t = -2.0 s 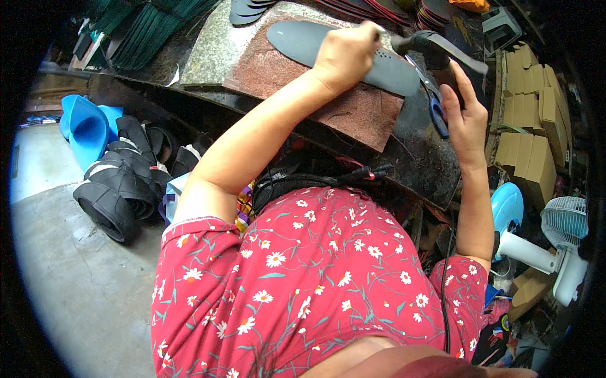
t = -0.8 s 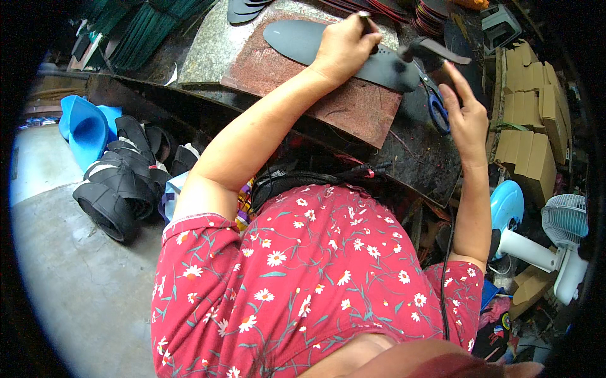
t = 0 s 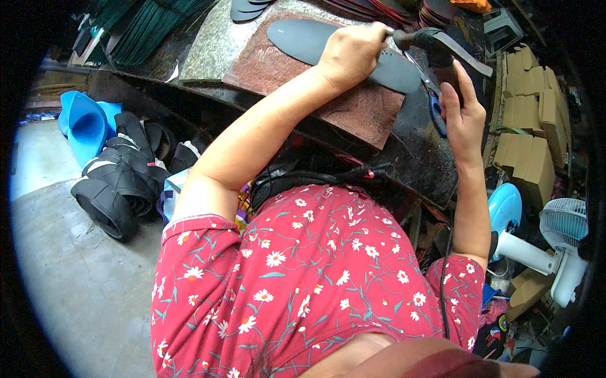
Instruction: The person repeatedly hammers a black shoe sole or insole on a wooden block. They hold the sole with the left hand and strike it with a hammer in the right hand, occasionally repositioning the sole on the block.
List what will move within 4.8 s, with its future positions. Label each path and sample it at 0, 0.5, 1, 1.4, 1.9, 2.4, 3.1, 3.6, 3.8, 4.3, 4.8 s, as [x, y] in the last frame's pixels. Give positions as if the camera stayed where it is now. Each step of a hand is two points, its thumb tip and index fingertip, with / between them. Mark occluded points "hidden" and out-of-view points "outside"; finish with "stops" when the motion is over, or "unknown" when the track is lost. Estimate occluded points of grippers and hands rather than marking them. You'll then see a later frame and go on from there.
claw hammer: [441, 59] [461, 63] [444, 73] [463, 62] [429, 138] [432, 146] [432, 146] [432, 146] [432, 146] hidden hidden
metal hole punch: [386, 34] [392, 37] [354, 24] [391, 44] [366, 26] [330, 19] [334, 21] [339, 24] [321, 15] [288, 19] [306, 22]
black insole: [343, 55] [343, 55] [343, 55] [343, 55] [343, 55] [353, 45] outside outside outside hidden hidden
black insole: [467, 61] [467, 61] [467, 61] [467, 61] [467, 61] [467, 61] [469, 67] [470, 69] [504, 68] [346, 45] [344, 45]
left hand: [382, 41]/[376, 34] [391, 48]/[383, 38] [370, 34]/[362, 32] [387, 50]/[380, 42] [379, 35]/[370, 33] [352, 23]/[344, 17] [356, 28]/[347, 23] [358, 31]/[351, 28] [344, 17]/[335, 15] [301, 11]/[296, 11] [322, 22]/[317, 21]
right hand: [439, 84]/[447, 61] [459, 90]/[468, 64] [449, 98]/[454, 78] [471, 97]/[479, 72] [439, 153]/[439, 132] [414, 83]/[406, 54] [413, 29]/[416, 13] [470, 121]/[484, 107] [500, 108]/[515, 98] [386, 88]/[379, 64] [402, 90]/[400, 62]

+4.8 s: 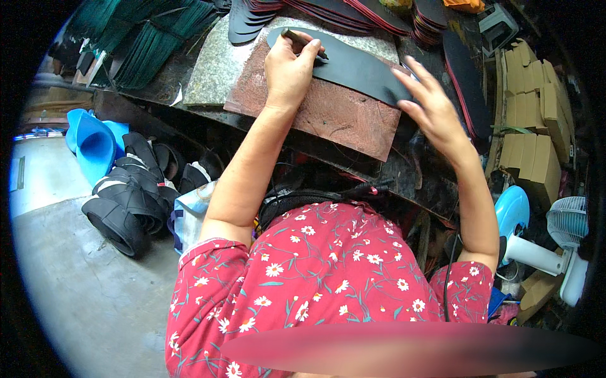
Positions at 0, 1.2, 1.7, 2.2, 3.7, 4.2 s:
claw hammer: hidden [420, 67] [471, 41] [444, 60] [460, 75] [523, 91]
metal hole punch: [302, 42] [336, 27] [372, 34] [352, 31] [398, 51] [388, 44]
left hand: [317, 41]/[313, 40] [353, 31]/[345, 30] [372, 44]/[363, 36] [366, 38]/[358, 35] [391, 57]/[386, 46] [396, 56]/[384, 43]
right hand: [401, 104]/[398, 76] [428, 77]/[431, 61] [453, 67]/[459, 44] [454, 81]/[459, 61] [462, 92]/[469, 70] [498, 100]/[508, 72]

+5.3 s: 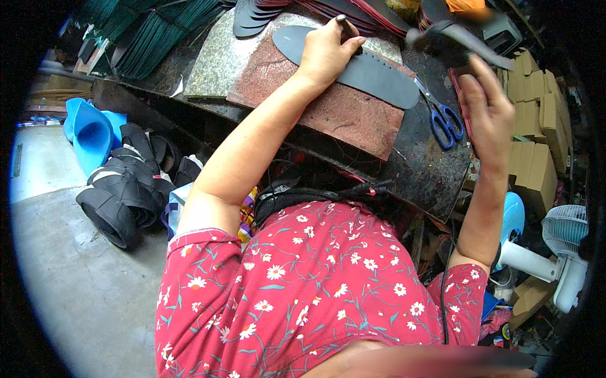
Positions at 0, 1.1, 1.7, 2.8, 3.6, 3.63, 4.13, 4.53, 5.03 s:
claw hammer: [454, 55] [460, 66] [465, 74] [447, 76] [490, 56] [463, 52] [514, 69] [459, 69] [451, 77]
metal hole punch: [347, 29] [359, 34] [362, 34] [389, 48] [367, 34] [377, 38] [365, 34] stops
left hand: [363, 38]/[353, 34] [371, 38]/[366, 38] [381, 41]/[373, 39] [396, 58]/[388, 50] [377, 47]/[370, 38] [380, 50]/[373, 40] [381, 46]/[372, 38] [379, 42]/[370, 41] [384, 44]/[378, 43]
right hand: [463, 81]/[466, 58] [463, 90]/[467, 71] [471, 99]/[475, 83] [450, 94]/[454, 82] [469, 72]/[471, 50] [452, 71]/[456, 51] [497, 96]/[502, 69] [467, 93]/[472, 76] [456, 96]/[460, 82]

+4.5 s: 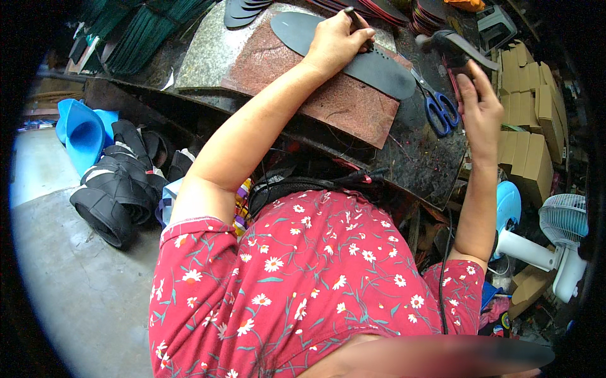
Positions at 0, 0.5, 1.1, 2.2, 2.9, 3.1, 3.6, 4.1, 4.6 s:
claw hammer: [454, 57] [446, 65] [434, 70] [457, 51] [492, 50] [468, 53] [421, 65] [501, 49] [432, 59]
metal hole punch: [357, 24] [355, 22] [365, 24] [351, 21] [363, 25] [390, 37] [342, 20] [363, 22] [357, 22]
left hand: [373, 30]/[364, 29] [378, 32]/[372, 31] [379, 28]/[370, 26] [366, 27]/[359, 25] [378, 38]/[368, 33] [388, 49]/[383, 38] [358, 24]/[350, 23] [375, 36]/[366, 27] [373, 32]/[363, 29]
right hand: [463, 80]/[468, 64] [452, 83]/[456, 70] [440, 83]/[443, 70] [466, 74]/[468, 57] [495, 76]/[497, 52] [466, 74]/[467, 53] [428, 77]/[431, 63] [478, 73]/[481, 44] [441, 73]/[443, 60]

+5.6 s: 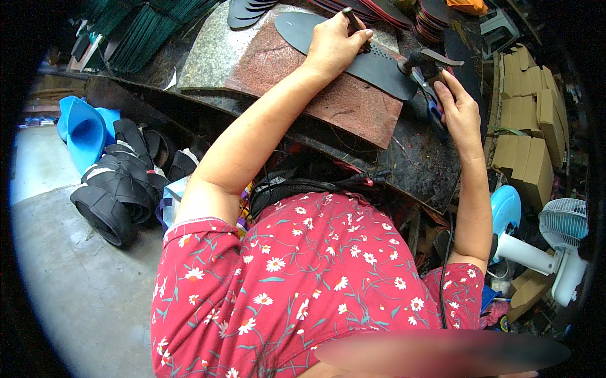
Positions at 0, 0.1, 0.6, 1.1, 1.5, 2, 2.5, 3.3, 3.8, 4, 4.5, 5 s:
claw hammer: [429, 72] [441, 64] [454, 82] [427, 139] stops
metal hole punch: [355, 25] [357, 24] [385, 38] [372, 31] [333, 11] [364, 22] [361, 25] outside [299, 22] [310, 23] [307, 25] [329, 5]
black insole: [347, 55] [347, 55] [347, 55] [351, 53] [356, 22] outside outside outside hidden hidden hidden hidden
black insole: [462, 59] [462, 59] [462, 59] [462, 59] [462, 59] [464, 66] [465, 70] [371, 65] [343, 51] stops
left hand: [372, 33]/[361, 30] [373, 34]/[361, 30] [387, 47]/[378, 38] [379, 41]/[370, 35] [356, 13]/[344, 10] [374, 33]/[363, 24] [373, 37]/[364, 31] outside [315, 20]/[310, 20] [325, 26]/[319, 25] [324, 26]/[316, 25] [348, 11]/[343, 11]
right hand: [439, 83]/[441, 73] [450, 80]/[451, 66] [454, 102]/[455, 86] [419, 117]/[421, 92] [412, 61]/[404, 37] [415, 27]/[415, 14] [460, 112]/[472, 99] [410, 115]/[413, 90] [382, 93]/[377, 68] [390, 90]/[385, 66] [390, 90]/[386, 67] [438, 151]/[444, 133]

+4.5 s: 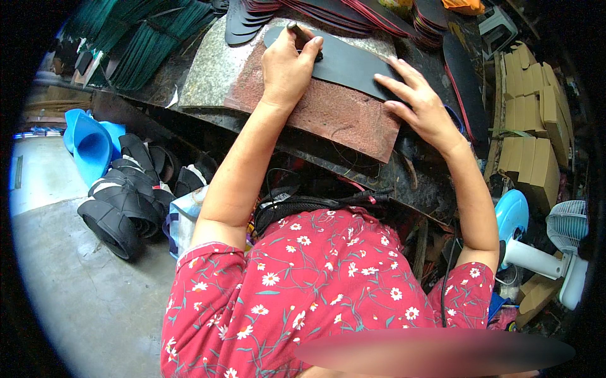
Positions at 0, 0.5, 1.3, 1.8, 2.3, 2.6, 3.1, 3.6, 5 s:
claw hammer: [411, 151] [429, 148] [420, 50] [422, 62] [432, 54] [422, 73] [436, 63] [471, 60] [431, 79]
metal hole punch: [303, 39] [323, 17] [363, 28] [343, 27] [375, 35] [348, 29] [369, 30] [387, 39] [361, 24]
left hand: [319, 39]/[312, 38] [342, 22]/[338, 22] [368, 39]/[356, 29] [359, 34]/[352, 33] [374, 43]/[362, 36] [364, 34]/[358, 34] [377, 38]/[366, 33] [387, 49]/[379, 38] [377, 27]/[371, 26]
right hand: [390, 102]/[384, 77] [441, 161]/[446, 142] [434, 65]/[433, 46] [438, 76]/[437, 59] [439, 69]/[440, 53] [433, 85]/[434, 70] [445, 80]/[447, 61] [465, 85]/[470, 60] [443, 93]/[445, 77]

